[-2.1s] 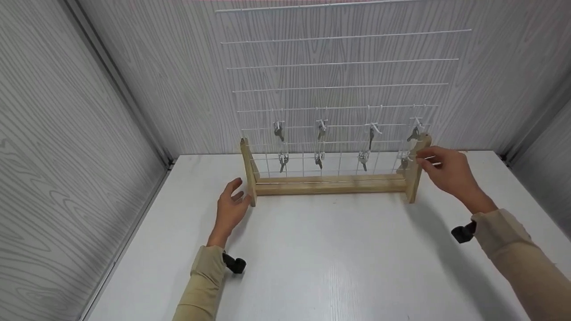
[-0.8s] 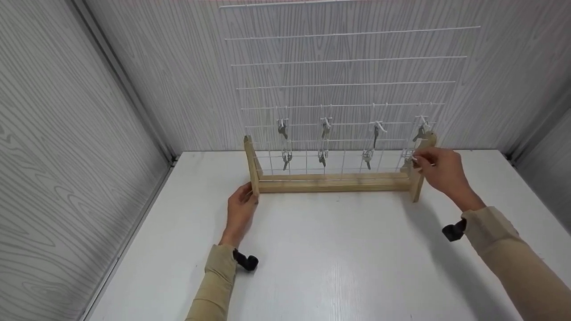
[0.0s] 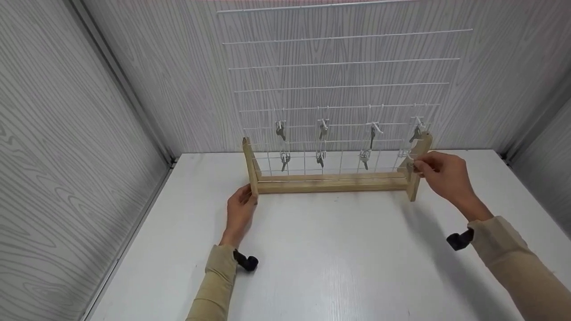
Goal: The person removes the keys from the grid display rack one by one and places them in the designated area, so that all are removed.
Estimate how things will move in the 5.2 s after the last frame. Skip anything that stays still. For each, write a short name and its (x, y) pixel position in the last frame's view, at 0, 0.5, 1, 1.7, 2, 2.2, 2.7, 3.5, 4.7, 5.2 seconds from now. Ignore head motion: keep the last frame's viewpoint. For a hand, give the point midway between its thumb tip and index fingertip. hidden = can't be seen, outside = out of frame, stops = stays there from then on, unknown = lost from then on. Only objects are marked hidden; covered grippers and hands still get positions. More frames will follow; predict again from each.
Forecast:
silver key with ring: (410, 167) (406, 174) (396, 174) (371, 177) (358, 180) (350, 182) (328, 190) (307, 204) (289, 215) (287, 215)
right hand: (410, 159) (405, 163) (395, 162) (370, 165) (357, 167) (349, 169) (326, 177) (305, 190) (287, 202) (288, 202)

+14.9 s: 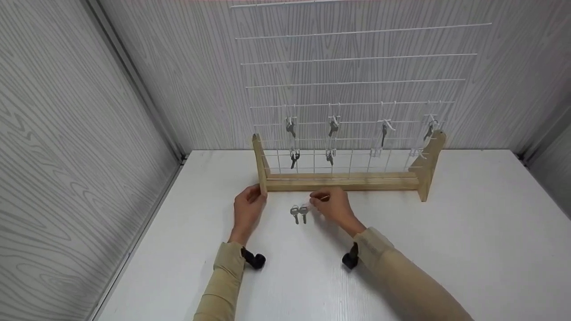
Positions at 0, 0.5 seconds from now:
right hand: (307, 194) (321, 181)

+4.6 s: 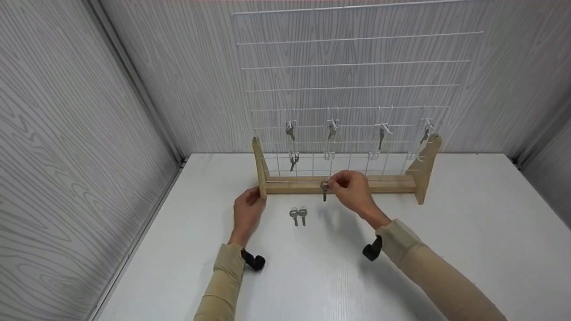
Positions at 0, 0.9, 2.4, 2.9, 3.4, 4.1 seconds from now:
silver key with ring: (325, 189) (315, 204) (313, 214) stops
right hand: (324, 179) (315, 193) (311, 203) (310, 205) (310, 203) (310, 192)

